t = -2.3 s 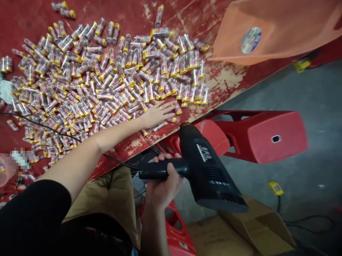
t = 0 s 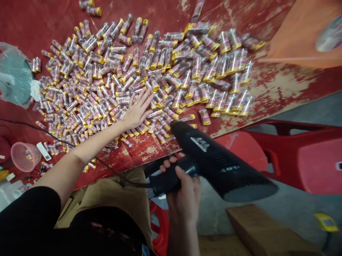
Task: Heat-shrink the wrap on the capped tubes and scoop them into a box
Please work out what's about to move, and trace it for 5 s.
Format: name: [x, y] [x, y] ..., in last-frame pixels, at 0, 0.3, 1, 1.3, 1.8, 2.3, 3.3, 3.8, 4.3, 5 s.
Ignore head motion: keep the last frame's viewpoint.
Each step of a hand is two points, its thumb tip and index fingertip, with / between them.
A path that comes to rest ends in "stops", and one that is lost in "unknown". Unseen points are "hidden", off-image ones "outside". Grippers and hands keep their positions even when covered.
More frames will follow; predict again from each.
black heat gun: [206, 162] [232, 142] [288, 100] [330, 58] [263, 74] [331, 78] [336, 33] outside [340, 44] [254, 74]
pile of yellow-capped tubes: [126, 89] [120, 83] [138, 76] [142, 75] [141, 72] [141, 67] [138, 72] [139, 69] [144, 68] [130, 67]
left hand: [152, 111]/[155, 92] [181, 105]/[191, 87] [185, 100]/[187, 94] [221, 12]/[216, 1] [184, 42]/[191, 33] [240, 58]/[249, 55] [222, 9]/outside [240, 38]/[242, 41] [254, 19]/[246, 31] [205, 18]/[203, 23]
right hand: [173, 164]/[179, 156] [193, 147]/[199, 142] [232, 110]/[236, 104] [247, 82]/[258, 72] [213, 92]/[211, 90] [252, 89]/[263, 82] [261, 48]/[267, 45] [261, 61]/[277, 50] [259, 65]/[261, 57] [219, 79]/[221, 77]

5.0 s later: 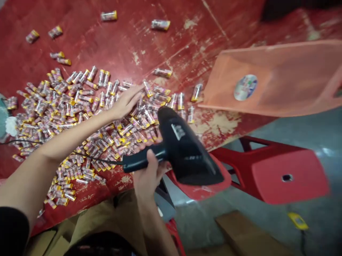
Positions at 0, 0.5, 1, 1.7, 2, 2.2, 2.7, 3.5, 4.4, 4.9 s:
black heat gun: [175, 148] [169, 160] [142, 155] [185, 165] [177, 167] [174, 168] [187, 165] [165, 172] [61, 165] [30, 169]
left hand: [145, 95]/[150, 89] [146, 185]/[142, 166] [128, 181]/[125, 169] [142, 188]/[135, 167] [98, 205]/[93, 195] [89, 204]/[83, 193] [64, 210]/[61, 198] [70, 206]/[75, 198] [40, 199]/[57, 196] outside/[29, 213]

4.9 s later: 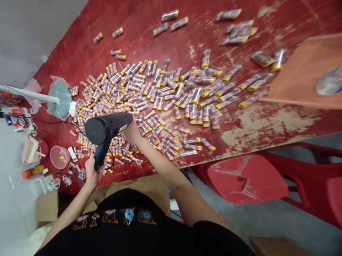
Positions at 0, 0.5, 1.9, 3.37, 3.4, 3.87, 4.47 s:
black heat gun: [106, 131] [121, 138] [174, 150] [211, 118] [213, 115] [158, 85] [119, 98]
pile of yellow-capped tubes: [136, 110] [135, 107] [118, 117] [118, 117] [118, 117] [118, 117] [133, 119]
left hand: [94, 157]/[102, 161] [107, 160]/[112, 166] [106, 184]/[108, 177] [143, 166]/[140, 156] [150, 166]/[145, 151] [163, 119]/[154, 117] [138, 118]/[132, 125]
right hand: [124, 130]/[120, 122] [158, 132]/[168, 125] [161, 155]/[169, 152] [182, 124]/[189, 123] [182, 121]/[187, 120] [229, 57]/[235, 42] [174, 72]/[168, 71]

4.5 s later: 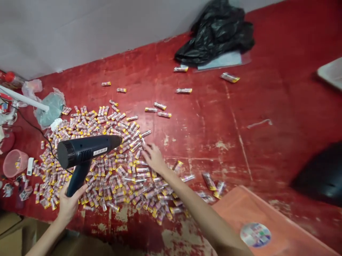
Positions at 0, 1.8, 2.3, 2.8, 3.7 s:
black heat gun: [85, 153] [52, 144] [70, 148] [89, 152] [97, 183]
pile of yellow-capped tubes: [104, 160] [106, 154] [106, 154] [105, 153] [102, 151]
left hand: [86, 185]/[81, 186] [65, 165]/[61, 170] unknown
right hand: [145, 149]/[143, 144] [111, 101]/[111, 95] [135, 117]/[132, 113] unknown

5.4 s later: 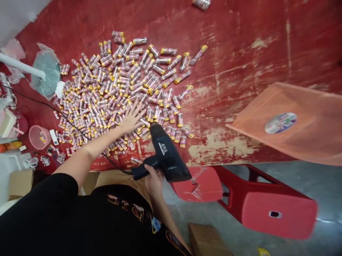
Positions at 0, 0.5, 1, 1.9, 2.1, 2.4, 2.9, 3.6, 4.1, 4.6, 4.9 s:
black heat gun: hidden [192, 175] [184, 176] [166, 171] [155, 165] [152, 165] [142, 162] [197, 107] [224, 97] [221, 93] [207, 87]
pile of yellow-capped tubes: [118, 100] [120, 94] [124, 93] [123, 102] [123, 105] [123, 107] [120, 112] [114, 99] [140, 82] [145, 83] [134, 87]
left hand: [144, 123]/[145, 110] [171, 137]/[181, 127] [172, 135]/[181, 125] [146, 132]/[147, 119] [136, 138]/[138, 128] [128, 139]/[128, 128] [120, 136]/[122, 125] [183, 48]/[184, 39] outside [192, 35]/[185, 43] [174, 44]/[179, 42]

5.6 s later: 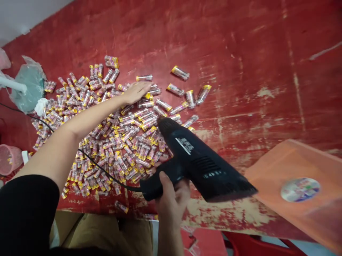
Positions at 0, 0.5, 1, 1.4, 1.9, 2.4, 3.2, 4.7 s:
black heat gun: [188, 158] [213, 201] [177, 179] [174, 165] [174, 184] [169, 121] [155, 102] [42, 106]
pile of yellow-capped tubes: [107, 132] [111, 139] [100, 138] [96, 135] [84, 138] [92, 140] [118, 127] [81, 146]
left hand: [151, 87]/[154, 84] [154, 127]/[163, 99] [142, 104]/[148, 98] [137, 119]/[144, 111] [144, 115]/[143, 100] [120, 91]/[113, 79] [126, 40]/[129, 37] [65, 123]/[65, 114]
right hand: [161, 172]/[165, 169] [177, 201]/[179, 210] [148, 194]/[153, 191] [149, 176]/[153, 170] [147, 187]/[154, 181] [148, 141]/[152, 135] [149, 124]/[155, 113] [45, 126]/[56, 118]

